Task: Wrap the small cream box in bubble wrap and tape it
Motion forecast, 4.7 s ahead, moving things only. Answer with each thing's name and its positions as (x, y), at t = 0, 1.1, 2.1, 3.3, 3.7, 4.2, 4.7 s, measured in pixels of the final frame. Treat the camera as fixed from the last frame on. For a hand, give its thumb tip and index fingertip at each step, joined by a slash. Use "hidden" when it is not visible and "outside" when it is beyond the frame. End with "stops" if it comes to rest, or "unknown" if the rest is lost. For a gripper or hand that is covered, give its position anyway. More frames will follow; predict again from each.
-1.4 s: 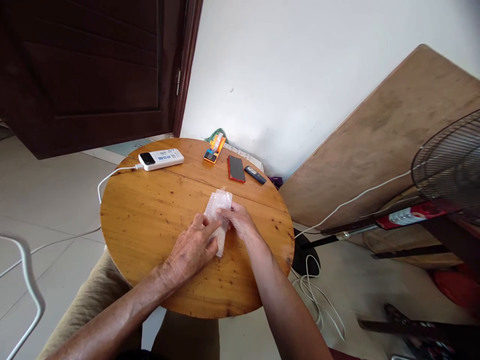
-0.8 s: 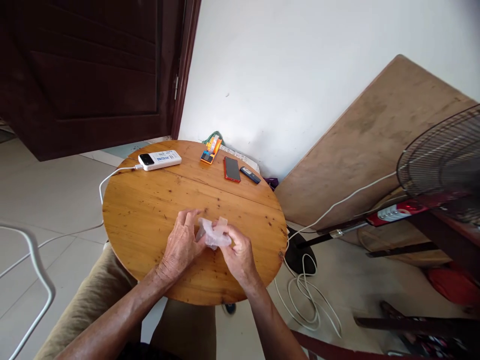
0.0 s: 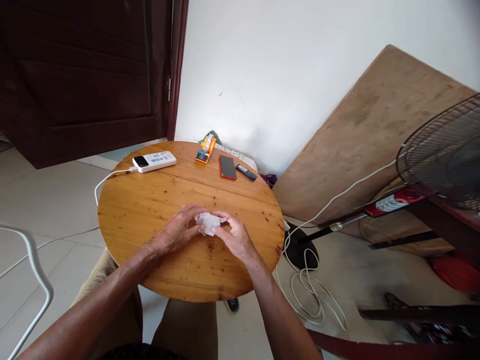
left hand: (202, 225)/(209, 214) (212, 214)/(214, 207) (212, 213)/(211, 199) (211, 210)/(212, 202) (210, 210)/(212, 204) (210, 207)/(209, 201) (204, 202)/(204, 196)
right hand: (214, 228)/(210, 215) (211, 215)/(210, 209) (215, 205)/(214, 207) (215, 222)/(208, 217) (212, 227)/(208, 218) (212, 228)/(217, 207) (210, 228)/(217, 203)

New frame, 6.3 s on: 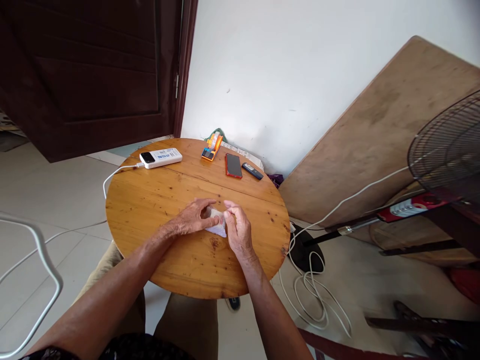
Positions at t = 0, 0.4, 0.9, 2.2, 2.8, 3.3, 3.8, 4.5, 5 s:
bubble wrap sheet: (217, 222) (217, 216) (220, 212) (219, 210) (216, 215) (207, 225) stops
small cream box: hidden hidden hidden (213, 221) (213, 221) (213, 221) (236, 220) (262, 226) (262, 226)
left hand: (220, 218)/(216, 202) (217, 223)/(216, 192) (217, 218)/(218, 193) (200, 201)/(205, 198) (200, 205)/(199, 194) (190, 196)/(193, 184) (208, 223)/(215, 211) (209, 229)/(216, 213) (207, 225)/(211, 216)
right hand: (228, 211)/(224, 214) (231, 192)/(227, 195) (236, 175)/(233, 177) (239, 203)/(241, 215) (238, 206)/(235, 212) (235, 208)/(234, 203) (238, 226)/(238, 212) (217, 218)/(211, 207) (221, 214)/(222, 207)

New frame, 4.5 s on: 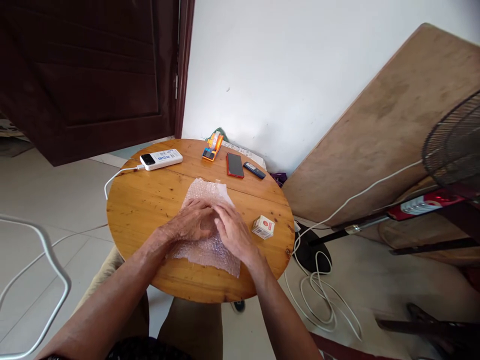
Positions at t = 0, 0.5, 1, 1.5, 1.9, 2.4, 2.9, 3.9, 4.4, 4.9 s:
bubble wrap sheet: (208, 228) (209, 227) (210, 226) (210, 227) (208, 227) (207, 228) (208, 228) (213, 209) stops
small cream box: (263, 227) (263, 227) (263, 227) (257, 224) (211, 220) (211, 220) (212, 220) (214, 221) (214, 221) hidden
left hand: (209, 230)/(217, 214) (208, 227)/(212, 217) (201, 245)/(207, 228) (203, 247)/(208, 228) (195, 241)/(205, 207) (192, 237)/(203, 208) (190, 240)/(204, 215) (203, 214)/(204, 216) (205, 218)/(205, 219) (207, 218)/(207, 214)
right hand: (217, 219)/(211, 208) (222, 215)/(222, 208) (232, 214)/(232, 204) (252, 228)/(257, 211) (211, 229)/(207, 208) (213, 229)/(211, 211) (213, 229)/(214, 210) (230, 217)/(230, 206) (228, 219)/(228, 211) (221, 224)/(216, 217)

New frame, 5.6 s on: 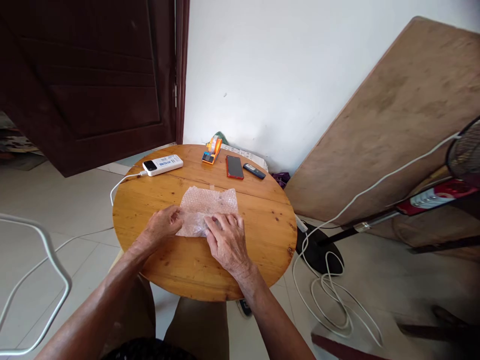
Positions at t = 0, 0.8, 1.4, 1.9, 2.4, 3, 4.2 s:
bubble wrap sheet: (209, 211) (213, 208) (218, 207) (220, 213) (217, 210) (210, 207) (213, 209)
left hand: (178, 219)/(181, 217) (195, 216)/(193, 219) (200, 229)/(210, 231) (208, 228)/(210, 224) (209, 228)/(211, 223) (209, 230)/(214, 222) (206, 222)/(210, 210)
right hand: (208, 230)/(204, 220) (212, 231)/(201, 217) (215, 235)/(209, 210) (235, 227)/(241, 216) (227, 225)/(233, 208) (216, 214)/(221, 200) (229, 208)/(224, 197)

